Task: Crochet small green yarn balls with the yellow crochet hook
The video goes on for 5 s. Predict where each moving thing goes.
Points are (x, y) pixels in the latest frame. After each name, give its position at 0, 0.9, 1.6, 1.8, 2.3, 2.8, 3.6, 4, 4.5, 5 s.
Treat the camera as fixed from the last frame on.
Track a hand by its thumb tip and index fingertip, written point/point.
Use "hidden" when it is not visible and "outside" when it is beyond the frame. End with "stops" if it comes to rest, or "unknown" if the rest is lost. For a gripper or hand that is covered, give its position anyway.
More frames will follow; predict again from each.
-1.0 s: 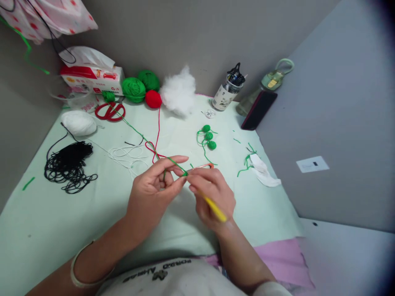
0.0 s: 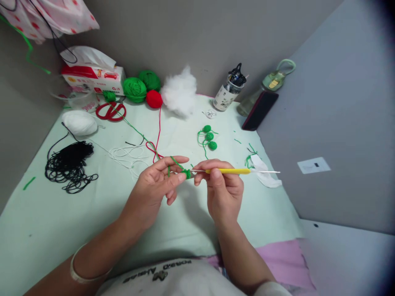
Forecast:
yellow crochet hook: (229, 171) (228, 173) (227, 197) (235, 194) (224, 208) (231, 170) (229, 199) (223, 186) (221, 176) (235, 172)
left hand: (188, 172)/(188, 160) (192, 173)/(191, 156) (189, 173)/(190, 161) (186, 172)/(185, 160) (189, 172)/(187, 159) (194, 175)/(185, 150) (190, 175)/(188, 156) (190, 172)/(185, 151) (192, 175)/(192, 161) (189, 176)/(190, 162)
right hand: (213, 168)/(203, 168) (209, 171)/(201, 169) (205, 182)/(196, 177) (210, 183)/(200, 178) (205, 186)/(195, 180) (218, 168)/(208, 170) (205, 184)/(196, 179) (197, 180)/(189, 174) (204, 172)/(197, 171) (219, 172)/(206, 173)

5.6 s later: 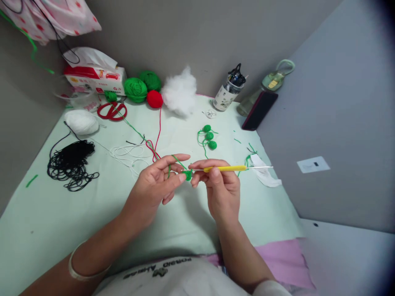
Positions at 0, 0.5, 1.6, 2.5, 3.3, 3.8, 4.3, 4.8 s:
yellow crochet hook: (227, 169) (225, 163) (220, 161) (228, 202) (220, 170) (217, 162) (218, 165) (227, 167)
right hand: (211, 167)/(199, 168) (210, 162)/(206, 166) (206, 160)/(200, 162) (201, 185)/(192, 179) (197, 168)/(190, 166) (202, 161)/(196, 162) (200, 164)/(194, 164) (209, 166)/(200, 169)

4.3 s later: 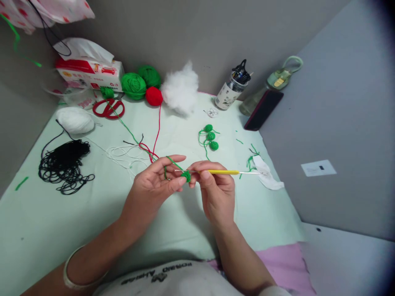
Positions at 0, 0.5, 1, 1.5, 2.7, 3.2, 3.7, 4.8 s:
yellow crochet hook: (222, 172) (233, 174) (233, 204) (232, 175) (222, 164) (229, 168) (227, 220) (210, 213)
small green crochet piece with working yarn: (186, 177) (186, 180) (183, 180) (183, 179) (183, 178) (187, 183) (183, 180) (178, 178)
left hand: (189, 175)/(186, 160) (188, 178)/(186, 161) (181, 179)/(181, 162) (184, 174)/(186, 159) (186, 177)/(192, 165) (187, 179)/(190, 165) (185, 180)/(185, 161) (190, 176)/(192, 160)
right hand: (202, 170)/(196, 169) (212, 173)/(202, 176) (204, 192)/(192, 189) (213, 174)/(203, 174) (213, 163)/(206, 168) (216, 168)/(205, 174) (198, 198)/(186, 190) (194, 186)/(184, 180)

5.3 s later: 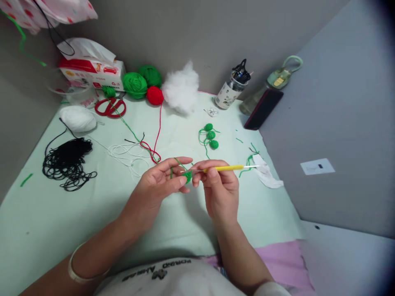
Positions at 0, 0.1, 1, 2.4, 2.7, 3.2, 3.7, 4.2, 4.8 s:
yellow crochet hook: (226, 168) (226, 165) (236, 186) (224, 170) (227, 171) (234, 172) (223, 210) (231, 171) (234, 175)
small green crochet piece with working yarn: (188, 177) (187, 179) (181, 175) (191, 180) (189, 177) (187, 179) (186, 178) (185, 176) (181, 171)
left hand: (190, 176)/(193, 161) (188, 176)/(191, 161) (185, 173)/(189, 160) (193, 177)/(194, 166) (191, 176)/(189, 161) (188, 176)/(189, 163) (185, 180)/(187, 165) (187, 174)/(188, 156) (184, 169)/(189, 161)
right hand: (208, 167)/(200, 168) (212, 166)/(202, 169) (210, 180)/(201, 174) (209, 169)/(200, 171) (209, 169)/(200, 170) (215, 172)/(205, 174) (195, 189)/(185, 185) (215, 170)/(205, 171) (210, 171)/(203, 168)

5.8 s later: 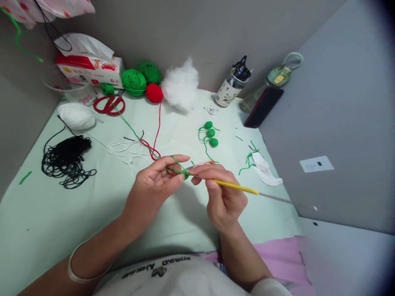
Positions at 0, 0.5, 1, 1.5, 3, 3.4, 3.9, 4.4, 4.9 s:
yellow crochet hook: (235, 187) (236, 182) (225, 177) (227, 168) (223, 171) (226, 191) (226, 179) (231, 163) (231, 190)
right hand: (210, 180)/(198, 176) (210, 176)/(200, 172) (201, 175)/(192, 172) (210, 166)/(203, 166) (195, 170)/(201, 170) (197, 176)/(195, 175) (201, 171)/(195, 168) (216, 163)/(206, 167) (201, 184)/(190, 180)

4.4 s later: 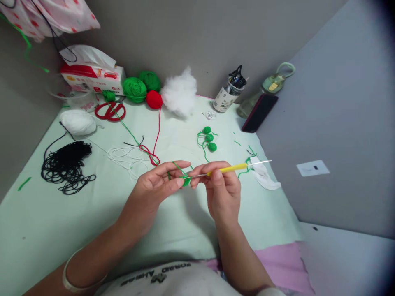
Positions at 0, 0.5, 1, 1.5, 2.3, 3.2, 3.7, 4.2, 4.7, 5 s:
yellow crochet hook: (229, 169) (229, 195) (224, 175) (228, 173) (225, 170) (218, 215) (229, 174) (206, 202) (221, 175) (222, 166)
small green crochet piece with working yarn: (186, 181) (185, 180) (185, 180) (180, 172) (188, 178) (184, 179) (181, 177) (181, 175) (186, 179) (181, 179)
right hand: (214, 168)/(204, 172) (200, 189)/(190, 185) (206, 172)/(197, 172) (207, 171)/(200, 168) (210, 168)/(202, 170) (192, 192)/(183, 186) (214, 171)/(204, 173) (188, 183)/(181, 175) (200, 174)/(194, 172) (211, 165)/(202, 168)

